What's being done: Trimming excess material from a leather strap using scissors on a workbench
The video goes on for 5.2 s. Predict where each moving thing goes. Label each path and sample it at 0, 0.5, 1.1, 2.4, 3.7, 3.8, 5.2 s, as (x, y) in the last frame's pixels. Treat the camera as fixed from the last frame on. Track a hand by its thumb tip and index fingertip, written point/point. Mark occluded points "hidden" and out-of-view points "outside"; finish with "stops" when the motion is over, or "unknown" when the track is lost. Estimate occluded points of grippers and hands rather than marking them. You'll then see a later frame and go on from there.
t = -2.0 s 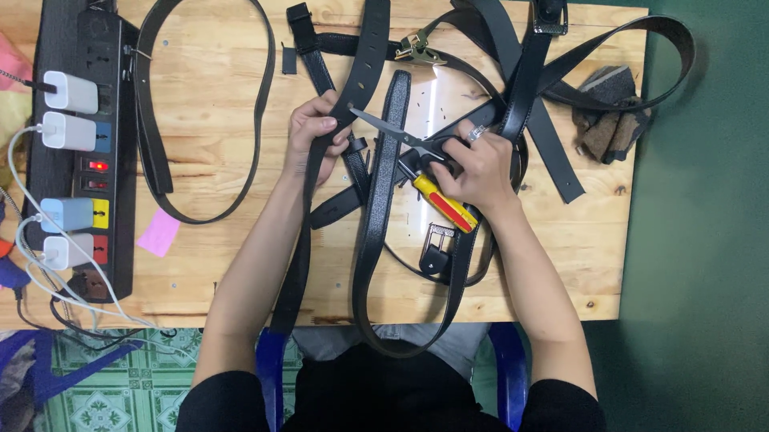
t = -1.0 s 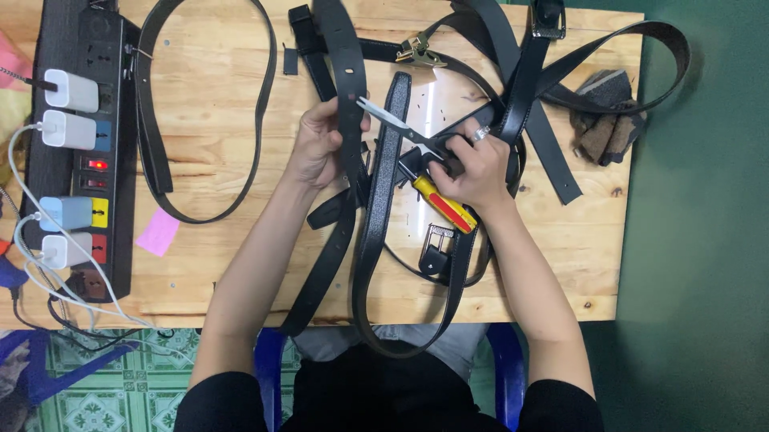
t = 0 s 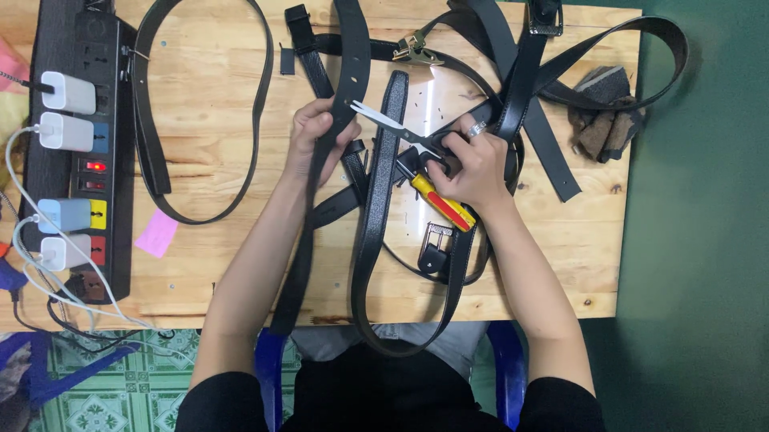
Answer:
left hand: (332, 115)/(340, 100) (334, 110)/(333, 119) (337, 111)/(332, 121) (338, 112)/(333, 122) (342, 117)/(333, 124) (343, 118)/(333, 123) (325, 124)/(347, 103)

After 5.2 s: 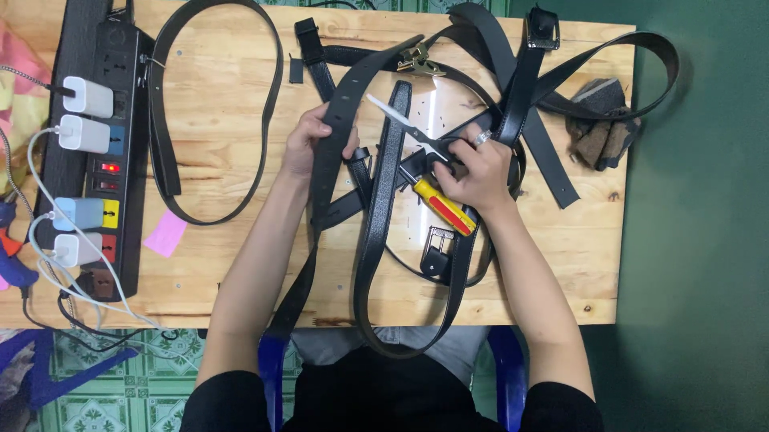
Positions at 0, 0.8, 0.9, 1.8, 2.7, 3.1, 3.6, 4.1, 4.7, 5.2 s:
black leather belt with punched holes: (326, 168) (333, 169) (338, 172) (347, 169) (331, 165) (335, 168) (336, 170) (333, 169) (327, 168) (324, 168)
left hand: (330, 130)/(352, 111) (348, 127)/(346, 126) (355, 132)/(354, 131) (366, 128)/(369, 109) (347, 127)/(348, 106) (354, 131)/(352, 110) (356, 134)/(351, 110) (353, 130)/(350, 108) (349, 130)/(349, 111) (347, 127)/(348, 111)

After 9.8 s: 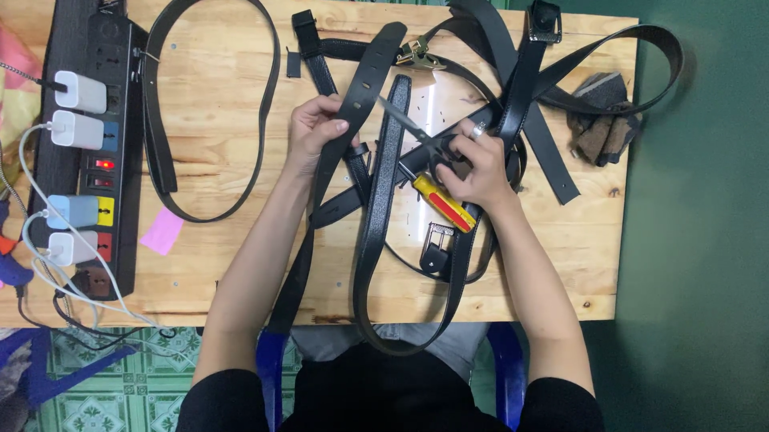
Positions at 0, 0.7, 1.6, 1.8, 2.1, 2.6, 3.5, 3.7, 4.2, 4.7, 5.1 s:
black-handled scissors: (425, 138) (411, 145) stops

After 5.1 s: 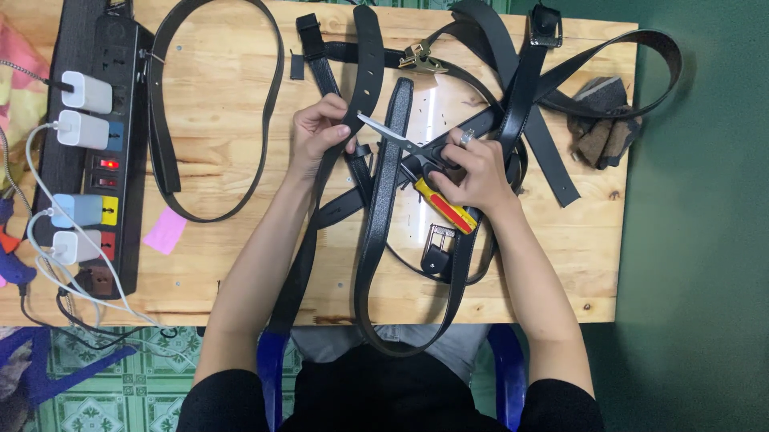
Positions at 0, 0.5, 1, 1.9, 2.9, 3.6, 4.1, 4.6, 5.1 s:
black leather belt with punched holes: (323, 169) (325, 169) (329, 170) (326, 170) (313, 172) (314, 169) (322, 169) (356, 170) (362, 170)

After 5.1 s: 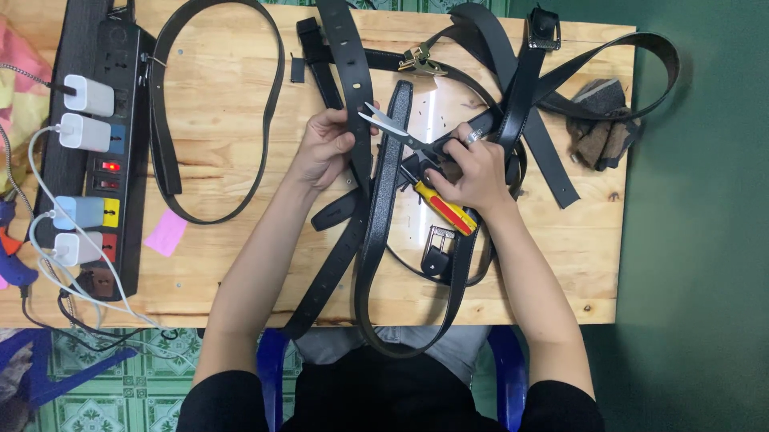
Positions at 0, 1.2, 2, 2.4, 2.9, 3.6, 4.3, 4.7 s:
black leather belt with punched holes: (362, 172) (356, 169) (339, 169) (337, 169) (338, 169) (314, 166) stops
left hand: (357, 138)/(351, 114) (354, 131)/(350, 106) (351, 132)/(352, 110) (352, 135)/(357, 114) (352, 134)/(356, 112) (342, 123)/(349, 114) (342, 116)/(343, 115) (343, 116)/(344, 119)

